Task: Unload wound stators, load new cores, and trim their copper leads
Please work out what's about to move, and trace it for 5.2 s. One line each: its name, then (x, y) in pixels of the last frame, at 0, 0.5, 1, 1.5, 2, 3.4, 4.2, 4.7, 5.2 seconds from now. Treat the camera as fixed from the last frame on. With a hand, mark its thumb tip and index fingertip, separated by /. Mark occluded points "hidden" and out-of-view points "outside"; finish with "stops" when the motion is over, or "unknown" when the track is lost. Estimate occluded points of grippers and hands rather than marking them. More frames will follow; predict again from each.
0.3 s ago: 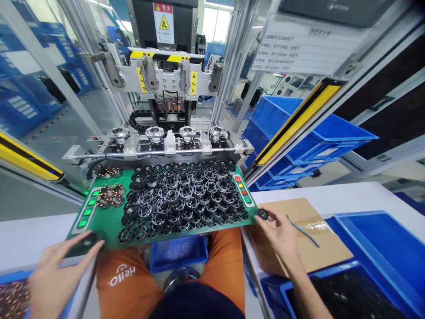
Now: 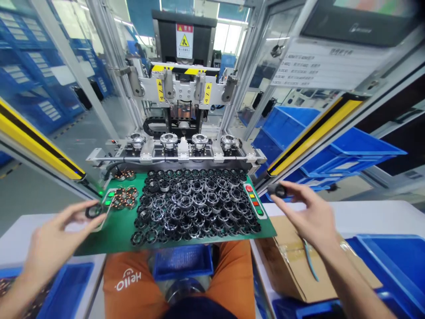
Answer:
black stator core: (94, 211) (130, 128) (136, 133) (135, 133) (137, 137) stops
black stator core: (280, 191) (169, 128) (169, 134) stops
black stator core: hidden hidden hidden hidden hidden (111, 219) (103, 233) (105, 235) (107, 237)
black stator core: hidden hidden hidden hidden hidden (136, 232) (282, 226) (285, 225) (278, 227)
left hand: (104, 213)/(95, 204) (135, 134)/(133, 125) (134, 138)/(138, 131) (134, 138)/(140, 132) (136, 139)/(140, 131) (110, 226)/(109, 225) (117, 235)/(108, 229) unknown
right hand: (273, 194)/(278, 184) (167, 134)/(166, 126) (170, 139)/(166, 133) (169, 139)/(166, 133) (165, 147)/(165, 134) (139, 243)/(148, 238) (270, 227)/(276, 222) (281, 229)/(285, 222) (271, 228)/(275, 223)

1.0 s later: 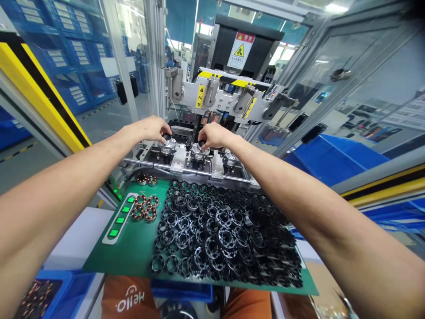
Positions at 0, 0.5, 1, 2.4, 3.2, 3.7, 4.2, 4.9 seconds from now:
black stator core: hidden hidden hidden (137, 242) (121, 253) (123, 256) (124, 258) (240, 144)
black stator core: hidden hidden hidden (181, 287) (341, 294) (353, 298) (334, 294) (285, 154)
left hand: (164, 141)/(169, 134) (165, 141)/(171, 135) (167, 143)/(172, 135) (138, 257)/(132, 248) (137, 260)/(126, 247) unknown
right hand: (202, 149)/(199, 141) (202, 149)/(199, 141) (197, 158)/(198, 143) (179, 300)/(190, 294) (323, 289)/(324, 281) (345, 301)/(344, 288) (323, 291)/(323, 281) (279, 159)/(278, 150)

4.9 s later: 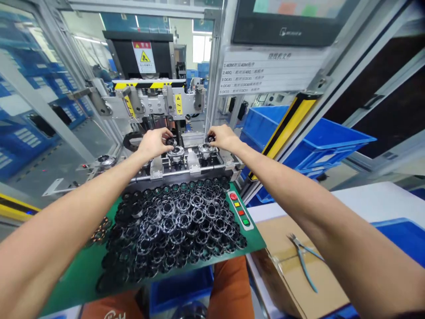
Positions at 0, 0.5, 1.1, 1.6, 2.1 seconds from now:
black stator core: (170, 142) (175, 146) (179, 151) (175, 152) (175, 152)
black stator core: (211, 139) (207, 143) (207, 143) (202, 151) (202, 151)
left hand: (173, 148)/(172, 138) (175, 152)/(177, 144) (178, 167)/(178, 147) (110, 161)/(104, 150) (104, 166)/(104, 158)
right hand: (210, 144)/(208, 136) (207, 149)/(204, 141) (209, 148)/(203, 142) (206, 157)/(203, 144) (207, 155)/(203, 146)

